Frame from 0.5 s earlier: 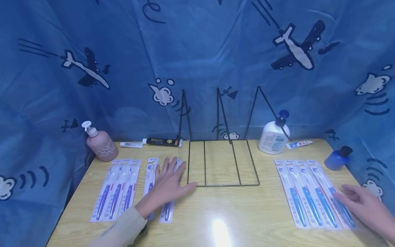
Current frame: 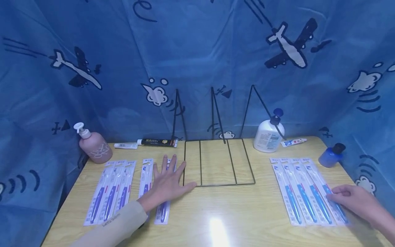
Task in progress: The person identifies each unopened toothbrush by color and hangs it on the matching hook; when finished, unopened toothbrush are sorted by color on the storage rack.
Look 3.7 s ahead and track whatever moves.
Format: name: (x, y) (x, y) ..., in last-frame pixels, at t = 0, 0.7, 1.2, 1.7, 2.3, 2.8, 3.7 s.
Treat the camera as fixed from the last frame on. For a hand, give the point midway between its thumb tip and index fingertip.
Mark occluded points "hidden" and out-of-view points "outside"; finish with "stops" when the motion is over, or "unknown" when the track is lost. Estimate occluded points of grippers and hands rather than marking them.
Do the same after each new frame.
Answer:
packaged blue toothbrush: (323, 185) (319, 178) (301, 164) (287, 167) (269, 149) (258, 129) (251, 113)

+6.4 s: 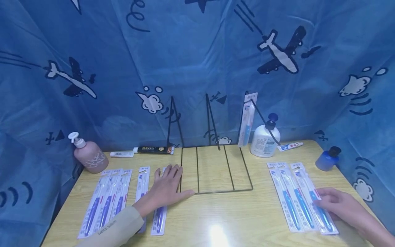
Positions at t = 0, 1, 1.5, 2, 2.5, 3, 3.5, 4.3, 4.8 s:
packaged blue toothbrush: (314, 198) (299, 175) (290, 174) (273, 168) (258, 142) (252, 128) stops
right hand: (309, 193) (299, 172) (292, 175) (275, 168) (256, 148) (251, 134) (256, 132) (289, 159) (298, 185)

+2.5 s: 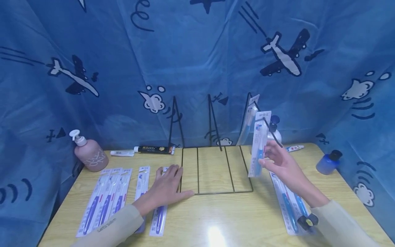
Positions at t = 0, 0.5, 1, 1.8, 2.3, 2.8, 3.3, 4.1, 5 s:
packaged blue toothbrush: (260, 144) (254, 129) (251, 128) stops
packaged blue toothbrush: (300, 203) (300, 203) (300, 203) (300, 203) (300, 203) (296, 200) (299, 200) (301, 190) (290, 171)
right hand: (257, 149) (252, 136) (258, 134) (290, 161) (298, 188) (295, 198) (300, 200) (296, 185) (289, 178)

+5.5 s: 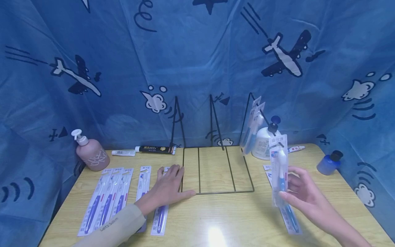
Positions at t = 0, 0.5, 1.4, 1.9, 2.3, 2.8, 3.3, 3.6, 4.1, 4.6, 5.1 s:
packaged blue toothbrush: (280, 171) (267, 151) (255, 130) stops
packaged blue toothbrush: (288, 214) (288, 214) (288, 214) (288, 214) (288, 214) (288, 214) (282, 198) (278, 199) (278, 207) (276, 199) (291, 177)
right hand: (278, 178) (266, 158) (251, 136) (260, 135) (272, 147) (287, 180) (283, 200) (281, 204) (274, 205) (274, 197) (285, 187)

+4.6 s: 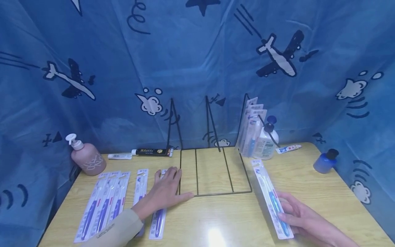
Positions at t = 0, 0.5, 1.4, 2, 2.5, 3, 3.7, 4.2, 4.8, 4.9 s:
packaged blue toothbrush: (272, 199) (286, 177) (275, 174) (269, 165) (256, 142) (252, 133) stops
right hand: (272, 197) (282, 187) (273, 186) (265, 177) (251, 155) (247, 146) (247, 148) (246, 172) (238, 175) (238, 175)

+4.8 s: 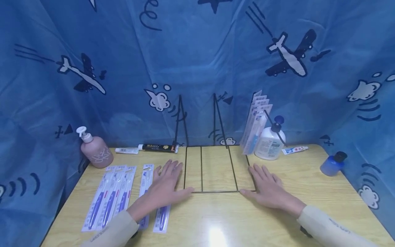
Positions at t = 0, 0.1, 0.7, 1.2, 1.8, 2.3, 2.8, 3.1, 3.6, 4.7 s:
packaged purple toothbrush: (99, 198) (99, 198) (99, 198) (100, 196) (96, 199) (95, 199) (101, 185) (115, 178) (143, 173) (173, 173)
left hand: (188, 172) (184, 170) (138, 172) (104, 185) (96, 196) (102, 188) (108, 178) (121, 172) (145, 176) (173, 176)

